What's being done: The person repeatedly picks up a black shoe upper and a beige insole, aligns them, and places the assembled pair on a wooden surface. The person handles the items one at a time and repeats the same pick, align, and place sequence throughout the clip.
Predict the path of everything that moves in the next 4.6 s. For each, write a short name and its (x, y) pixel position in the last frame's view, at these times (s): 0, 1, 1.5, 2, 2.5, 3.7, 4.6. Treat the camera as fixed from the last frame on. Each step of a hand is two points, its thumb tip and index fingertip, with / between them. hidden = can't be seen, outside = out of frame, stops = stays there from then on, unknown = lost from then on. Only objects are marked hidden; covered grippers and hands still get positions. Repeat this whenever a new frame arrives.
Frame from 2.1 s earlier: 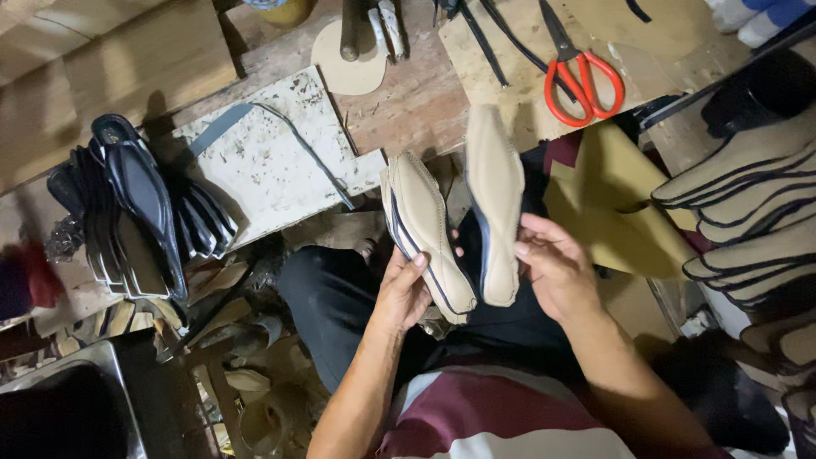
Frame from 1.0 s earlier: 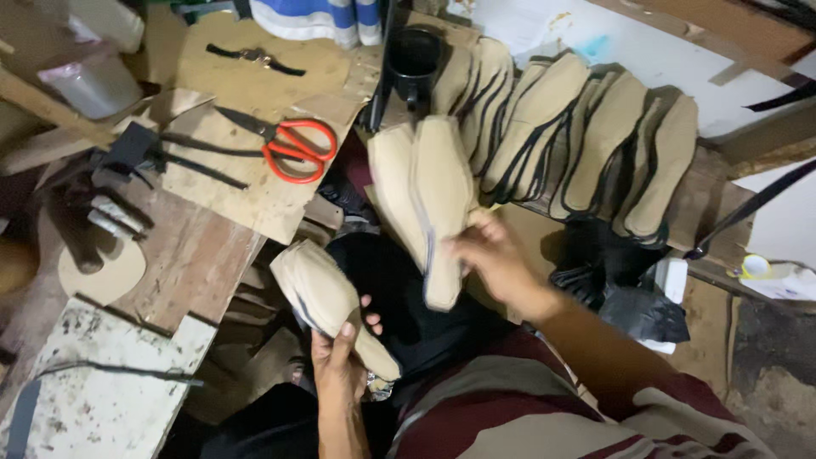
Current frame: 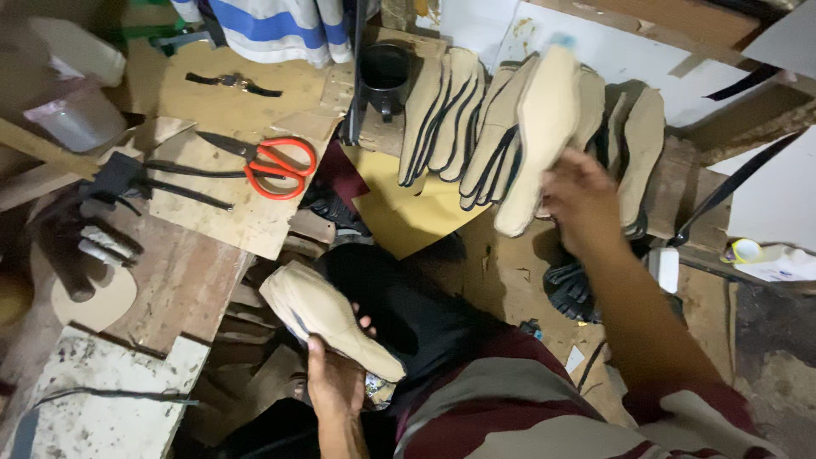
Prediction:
stack of beige insoles with dark edging: (328, 319) (315, 295) (319, 288) (358, 256) (509, 103) hidden hidden
left hand: (308, 339)/(337, 304) (308, 312)/(304, 289) (277, 323)/(308, 281) (342, 327)/(352, 272) (347, 328)/(350, 281) (54, 449)/(13, 458) outside
right hand: (547, 177)/(550, 157) (375, 279)/(362, 254) (370, 291)/(354, 267) (400, 305)/(384, 270) (474, 161)/(491, 128) unknown

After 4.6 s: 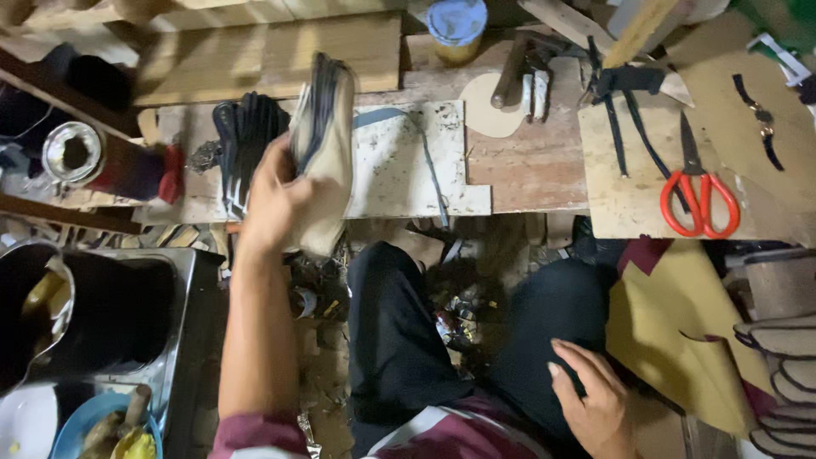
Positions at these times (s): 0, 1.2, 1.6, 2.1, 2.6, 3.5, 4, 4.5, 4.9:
stack of beige and navy insoles: (321, 150) (503, 301) (506, 295) (516, 302) (507, 301) (518, 312) (497, 332) (488, 327) (522, 328)
beige insole with dark edging: hidden hidden (528, 293) (539, 297) (602, 303) (581, 332) outside outside outside
left hand: (321, 186)/(305, 141) (470, 317)/(517, 292) (499, 310)/(509, 293) (508, 323)/(518, 301) (500, 321)/(510, 300) (500, 317)/(514, 305) (493, 340)/(514, 320) (482, 335)/(497, 318) (516, 341)/(523, 324)
right hand: (553, 365)/(560, 340) (569, 360)/(584, 330) (529, 356)/(544, 331) (534, 358)/(556, 328) (581, 357)/(611, 323) (570, 379)/(581, 360) outside outside (640, 427)/(646, 408)

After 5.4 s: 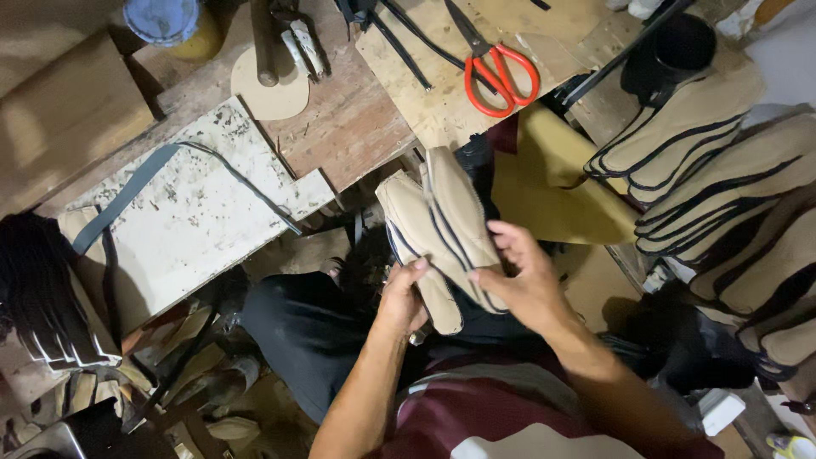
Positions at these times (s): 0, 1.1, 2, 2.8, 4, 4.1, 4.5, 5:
stack of beige and navy insoles: (440, 242) (456, 242) (435, 278) (470, 266) (710, 256) (808, 278) (815, 280) (815, 260)
beige insole with dark edging: (462, 227) (507, 240) outside outside stops
left hand: (424, 263)/(435, 245) (429, 254)/(442, 242) (432, 277)/(445, 256) (429, 253)/(479, 235) (468, 266)/(487, 248) stops
right hand: (473, 275)/(492, 227) (496, 282)/(503, 245) outside (606, 315)/(615, 293) (670, 312)/(694, 293) (746, 311)/(786, 296) (746, 292)/(785, 289) (755, 289)/(780, 280)

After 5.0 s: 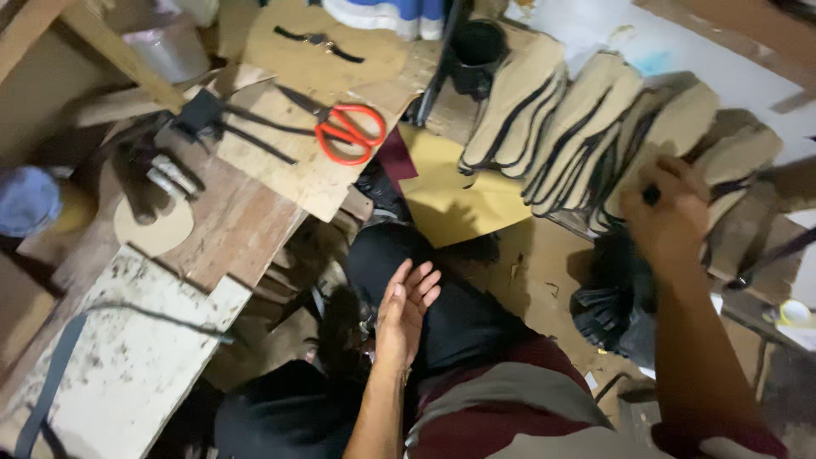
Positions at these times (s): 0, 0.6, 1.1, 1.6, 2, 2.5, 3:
stack of black and beige insoles: outside outside outside outside (54, 373) (291, 351) (279, 313)
left hand: (396, 287)/(411, 261) (165, 362)/(147, 344) outside outside (113, 388)/(47, 400) (292, 385)/(262, 352) (278, 356)/(274, 300)
right hand: (636, 190)/(649, 174) (415, 273)/(408, 264) (389, 308)/(380, 298) (391, 308)/(383, 296) (390, 306)/(383, 295) (350, 332)/(306, 302) (338, 332)/(321, 299)

